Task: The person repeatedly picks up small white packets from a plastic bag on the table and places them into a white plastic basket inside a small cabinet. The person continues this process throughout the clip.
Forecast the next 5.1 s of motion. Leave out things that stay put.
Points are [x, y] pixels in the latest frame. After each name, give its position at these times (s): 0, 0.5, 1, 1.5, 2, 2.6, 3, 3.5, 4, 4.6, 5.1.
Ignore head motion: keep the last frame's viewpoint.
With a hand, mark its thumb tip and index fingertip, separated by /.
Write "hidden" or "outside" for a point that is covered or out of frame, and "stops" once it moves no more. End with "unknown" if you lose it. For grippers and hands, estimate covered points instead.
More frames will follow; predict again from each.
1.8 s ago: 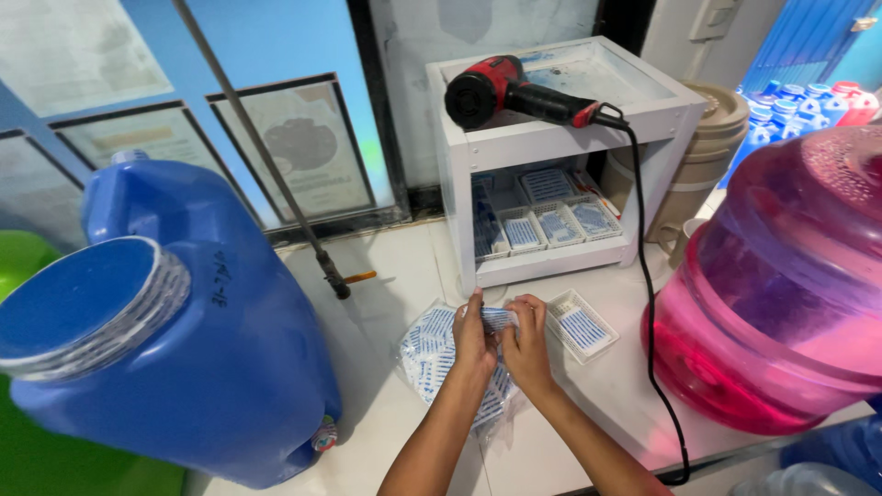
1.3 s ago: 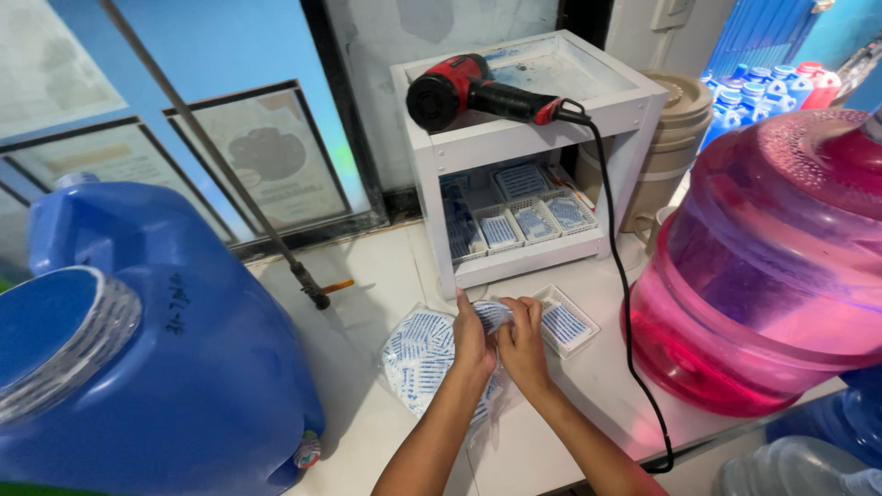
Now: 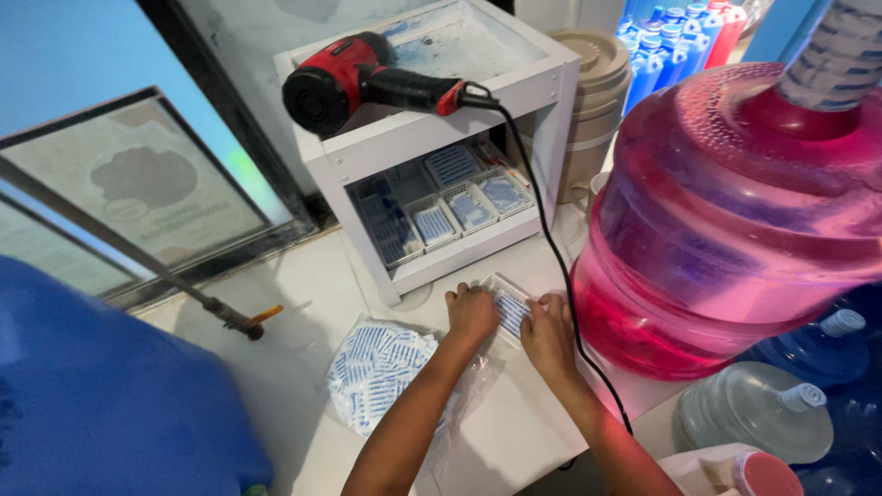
stack of white packets with blue print: hidden hidden hidden hidden [398, 384] [407, 361] [406, 348] [414, 322] [430, 308] [431, 309] [427, 301]
left hand: [489, 306]/[485, 304] [401, 317]/[407, 305] [402, 415]/[382, 399] [395, 420]/[381, 394] [389, 397]/[385, 385] [389, 376]/[396, 346] [390, 360]/[396, 330] [379, 330]/[367, 306] [408, 322]/[415, 317] [403, 317]/[406, 293] [398, 311]/[397, 299]
right hand: [525, 319]/[529, 302] [442, 386]/[434, 385] [429, 386]/[413, 370] [418, 407]/[401, 376] [406, 382]/[399, 370] [417, 358]/[412, 340] [422, 353]/[410, 320] [429, 331]/[426, 303] [443, 323]/[441, 305] [447, 323]/[449, 295] [446, 317]/[452, 290]

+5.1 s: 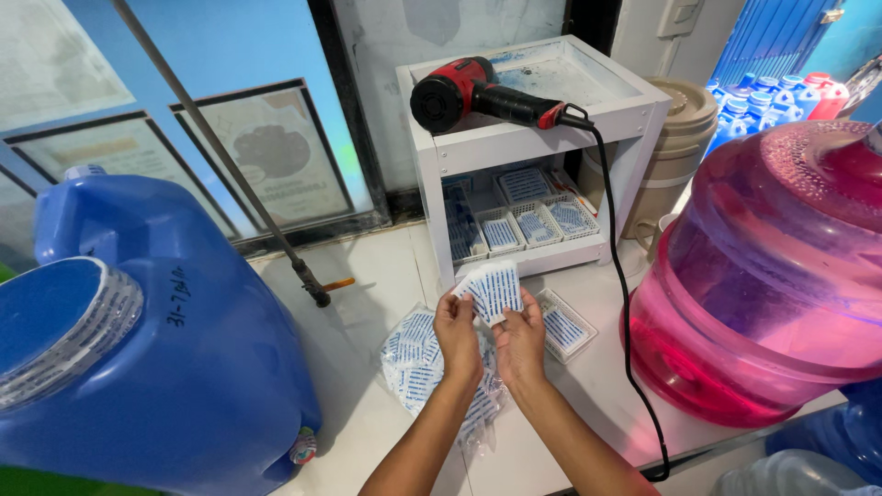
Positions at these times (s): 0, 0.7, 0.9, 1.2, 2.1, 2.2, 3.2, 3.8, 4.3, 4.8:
stack of white packets with blue print: [492, 292] [498, 290] [484, 299] [486, 297] [563, 315] [564, 320] stops
left hand: [466, 295]/[466, 286] [442, 294]/[444, 290] [463, 295]/[466, 288] [471, 297]/[457, 275] [552, 299]/[550, 286] [547, 310]/[552, 303] [471, 290]/[476, 283] [453, 424]/[439, 386] [450, 404]/[459, 368] [480, 405]/[481, 400]
right hand: [508, 310]/[516, 288] [514, 305]/[522, 280] [501, 317]/[504, 290] [509, 321]/[515, 291] [581, 319]/[581, 292] [580, 326]/[581, 301] [493, 382]/[481, 379] [465, 408]/[456, 367] [488, 377]/[475, 364] [491, 373]/[484, 367]

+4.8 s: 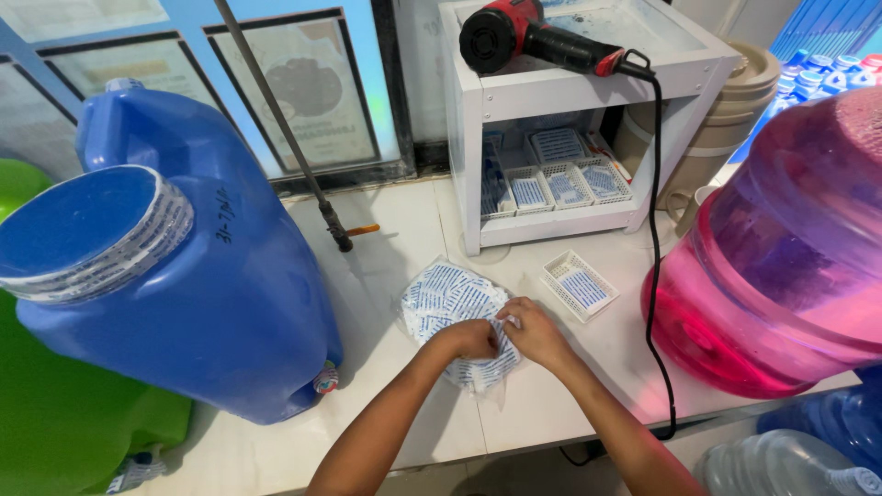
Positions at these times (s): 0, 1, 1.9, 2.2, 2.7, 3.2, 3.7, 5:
stack of white packets with blue print: [499, 332] [447, 296] [580, 279] [577, 289] stops
stack of white packets with blue print: hidden hidden hidden hidden hidden hidden [467, 311] [502, 285]
left hand: [492, 356]/[493, 352] [434, 306]/[426, 273] [561, 269]/[564, 266] [561, 284]/[560, 281] [470, 333]/[471, 334] [466, 317]/[458, 303] [464, 325]/[454, 304] [484, 277]/[482, 271]
right hand: [507, 326]/[500, 320] [466, 298]/[454, 283] [592, 287]/[598, 269] [591, 297]/[594, 284] [485, 335]/[494, 326] [471, 306]/[489, 286] [469, 304]/[477, 296] [512, 289]/[521, 272]

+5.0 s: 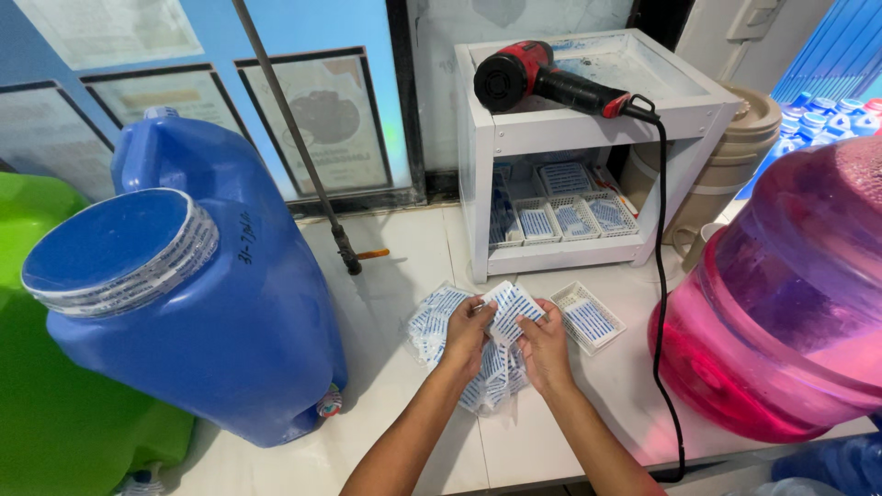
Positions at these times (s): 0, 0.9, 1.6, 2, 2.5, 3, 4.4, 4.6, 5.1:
stack of white packets with blue print: [510, 311] [484, 279] [521, 278] [569, 285] [588, 312] [591, 310] hidden hidden hidden
stack of white packets with blue print: hidden hidden hidden hidden hidden hidden [546, 288] [557, 285] [584, 300]
left hand: [493, 302]/[490, 296] [477, 284]/[479, 274] [516, 295]/[492, 268] [553, 292]/[557, 269] [566, 303]/[572, 302] [541, 271]/[545, 268] [528, 280]/[532, 275] [536, 274]/[544, 271] [567, 286]/[571, 279]
right hand: [520, 315]/[529, 299] [500, 297]/[521, 262] [535, 298]/[538, 270] [583, 299]/[581, 277] [598, 328]/[602, 312] [563, 329]/[555, 320] [566, 290]/[566, 283] [567, 289]/[572, 278] [597, 294]/[598, 278]

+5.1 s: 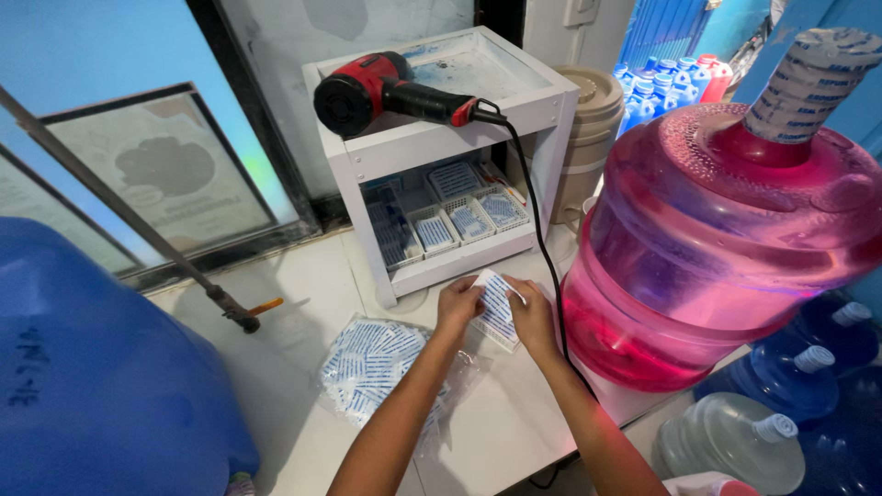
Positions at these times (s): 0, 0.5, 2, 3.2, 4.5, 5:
stack of white packets with blue print: [498, 303] [510, 316] stops
stack of white packets with blue print: hidden hidden hidden [388, 329] [399, 357] [402, 343]
left hand: [481, 289]/[484, 281] [494, 311]/[492, 306] [348, 405]/[345, 384] [396, 342]/[363, 324] [368, 365]/[366, 343] [388, 345]/[372, 326]
right hand: [508, 294]/[506, 278] [525, 320]/[524, 309] [401, 394]/[392, 372] [407, 338]/[407, 319] [428, 342]/[418, 336] [419, 344]/[414, 343]

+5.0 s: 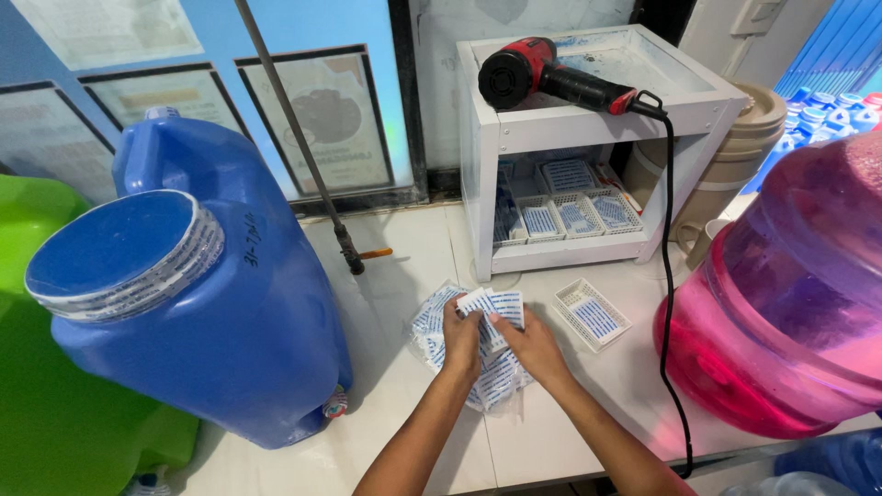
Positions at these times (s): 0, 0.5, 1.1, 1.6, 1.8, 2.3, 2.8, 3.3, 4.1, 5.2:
stack of white packets with blue print: [492, 311] [504, 306] [547, 281] [552, 226] [536, 222] [545, 229] [540, 223] stops
stack of white packets with blue print: hidden hidden hidden hidden hidden hidden hidden hidden [512, 328] [484, 310]
left hand: [478, 310]/[465, 291] [490, 300]/[492, 282] [530, 281]/[531, 260] [532, 217]/[540, 207] [523, 210]/[526, 202] [531, 220]/[535, 213] [465, 270]/[473, 261] [457, 348]/[459, 334] [489, 330]/[477, 304] [470, 306]/[470, 294]
right hand: [509, 316]/[503, 314] [526, 308]/[512, 297] [567, 281]/[570, 264] [576, 247]/[587, 228] [580, 289]/[576, 271] [506, 369]/[503, 364] [490, 355]/[488, 332] [488, 347]/[484, 337] [537, 323]/[526, 321] [502, 293]/[494, 288]

